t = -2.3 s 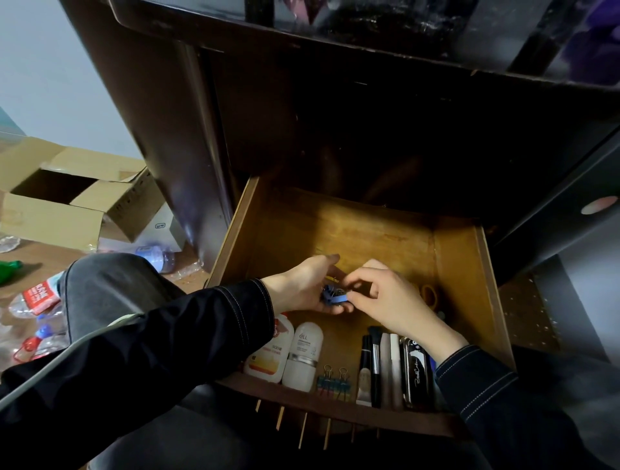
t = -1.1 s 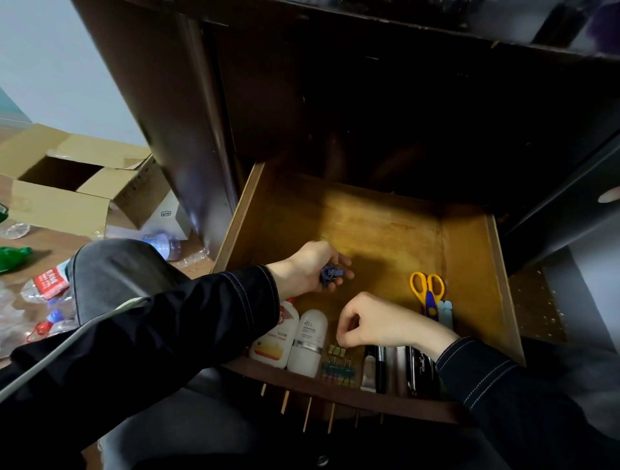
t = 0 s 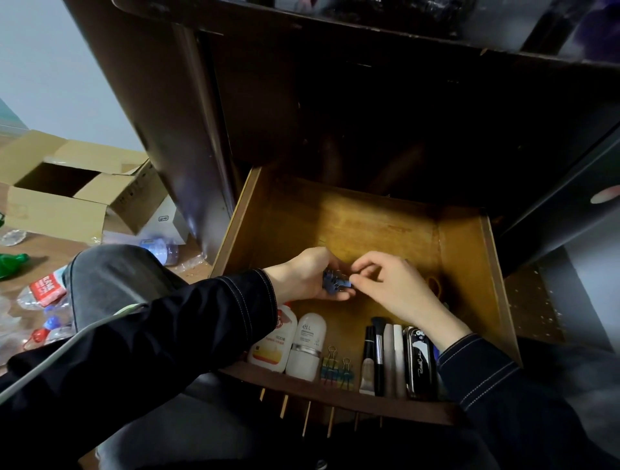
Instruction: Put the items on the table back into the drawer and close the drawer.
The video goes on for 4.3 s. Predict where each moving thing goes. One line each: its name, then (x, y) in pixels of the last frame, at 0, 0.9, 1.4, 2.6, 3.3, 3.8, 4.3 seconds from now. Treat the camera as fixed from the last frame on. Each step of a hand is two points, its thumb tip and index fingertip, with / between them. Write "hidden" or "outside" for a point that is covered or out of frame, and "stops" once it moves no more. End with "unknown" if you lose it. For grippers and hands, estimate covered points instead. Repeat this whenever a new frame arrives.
small blue binder clip: (344, 283) (357, 281) (362, 278) (345, 368) stops
small blue binder clip: hidden (333, 284) (333, 283) (325, 276) (337, 290) (340, 341) (332, 354)
left hand: (337, 269)/(347, 272) (342, 272)/(349, 276) (355, 276)/(357, 279) (329, 267)/(346, 268) (341, 270)/(351, 281) (332, 261)/(342, 267) (325, 270)/(342, 268)
right hand: (350, 276)/(349, 274) (361, 271)/(358, 276) (363, 261)/(361, 266) (348, 356)/(347, 357) (343, 281)/(344, 286) (339, 330)/(342, 332) (334, 344)/(336, 347)

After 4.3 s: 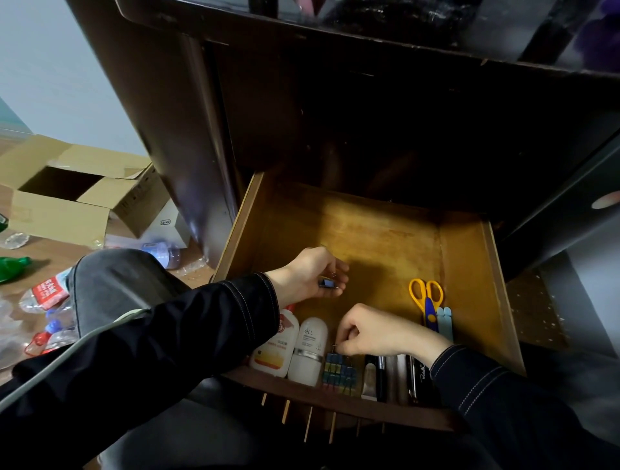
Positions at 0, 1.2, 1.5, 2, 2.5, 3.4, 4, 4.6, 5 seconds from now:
small blue binder clip: (328, 283) (340, 295) (356, 344) (349, 361) (349, 362) hidden hidden hidden hidden
large pink binder clip: (308, 5) (308, 5) (308, 5) (308, 5) (308, 5) (308, 5) (308, 5) (303, 8) (306, 24)
left hand: (327, 275)/(344, 273) (339, 288)/(356, 284) (341, 294)/(341, 300) (337, 320)/(335, 334) (338, 319)/(339, 340) (349, 137)/(357, 165) outside outside outside
right hand: (336, 349)/(339, 352) (346, 290)/(346, 294) (358, 331)/(357, 335) (355, 349)/(351, 350) (355, 352)/(352, 352) (389, 160)/(387, 178) outside outside outside

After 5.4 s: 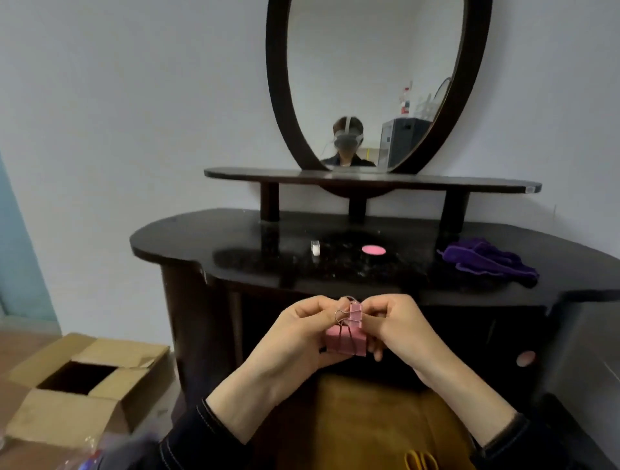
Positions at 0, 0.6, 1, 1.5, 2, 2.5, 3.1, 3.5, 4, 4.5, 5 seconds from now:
small pink binder clip: (355, 312) (358, 412) (359, 430) outside outside outside stops
large pink binder clip: (346, 339) (355, 448) (348, 451) (335, 442) (336, 441) (336, 441) (336, 440) (336, 441) (335, 441) (351, 469) outside
left hand: (353, 306)/(351, 321) (358, 413)/(364, 422) (348, 425)/(356, 431) (328, 415)/(342, 423) (328, 414)/(342, 422) (330, 414)/(342, 420) (331, 415)/(344, 421) (330, 415)/(343, 421) (329, 417)/(340, 421) (345, 427)/(352, 443) (332, 436)/(333, 448)
right hand: (348, 316)/(348, 331) (354, 399)/(351, 398) (359, 432)/(354, 420) (365, 468)/(362, 469) outside outside outside outside outside (351, 447)/(359, 466) outside

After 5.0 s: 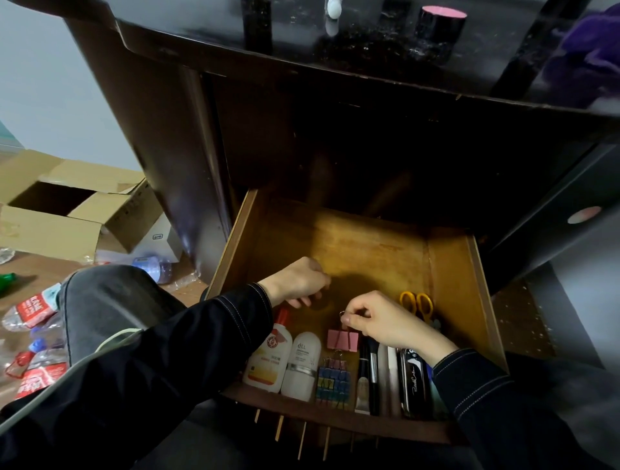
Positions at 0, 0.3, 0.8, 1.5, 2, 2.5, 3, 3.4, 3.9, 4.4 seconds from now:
small clear case with white contents: (333, 9) (333, 9) (333, 9) (333, 9) (333, 9) (333, 9) (358, 15) (383, 21) (309, 256) hidden
round black jar with pink top: (442, 20) (442, 20) (442, 20) (442, 20) (442, 20) (442, 20) (442, 20) (476, 11) (378, 243) (354, 284)
left hand: (328, 276)/(328, 286) (328, 285)/(328, 293) (330, 284)/(328, 293) (324, 277)/(326, 288) (326, 275)/(329, 287) (427, 101)/(428, 121) (367, 9)/outside (362, 4)/(370, 2) (307, 236)/(308, 243) (284, 274)/(276, 278)
right hand: (339, 315)/(345, 329) (335, 321)/(342, 332) (337, 324)/(347, 336) (338, 326)/(340, 330) (341, 314)/(343, 320) (502, 59)/(493, 69) (416, 26)/outside (444, 5)/outside (356, 255)/(365, 225) (340, 294)/(343, 270)

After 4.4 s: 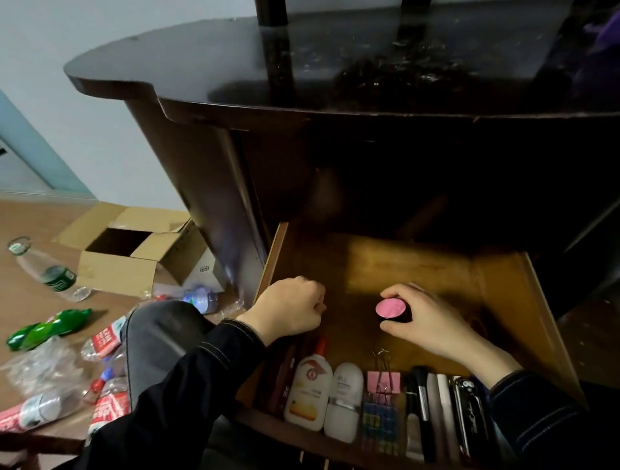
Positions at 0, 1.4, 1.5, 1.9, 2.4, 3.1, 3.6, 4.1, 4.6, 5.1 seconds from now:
round black jar with pink top: (392, 310) (426, 298) (440, 309) (440, 337) (444, 346) (446, 352) (446, 352) (448, 357) stops
wooden drawer: (402, 349) (402, 349) (402, 349) (402, 349) (402, 349) (402, 349) (402, 349) (402, 349) (391, 364) (394, 300)
left hand: (319, 303)/(311, 308) (347, 329)/(351, 314) (375, 334)/(375, 321) (396, 365)/(392, 347) (393, 372)/(392, 368) (393, 372)/(393, 367) (406, 367)/(398, 365) (398, 377)/(384, 372) outside/(339, 434) (365, 368)/(340, 350)
right hand: (378, 322)/(380, 295) (409, 305)/(412, 275) (421, 320)/(427, 292) (420, 352)/(422, 321) (438, 361)/(427, 325) (441, 366)/(428, 331) (427, 352)/(427, 327) (419, 403)/(414, 393) outside/(424, 458) (414, 381)/(423, 365)

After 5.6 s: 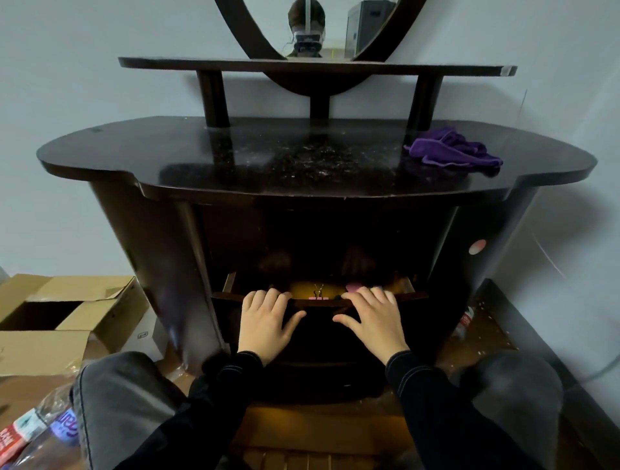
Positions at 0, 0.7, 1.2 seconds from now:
left hand: (301, 308)/(286, 298) (307, 345)/(285, 302) (303, 327)/(290, 287)
right hand: (337, 314)/(348, 297) (335, 349)/(347, 310) (340, 333)/(345, 290)

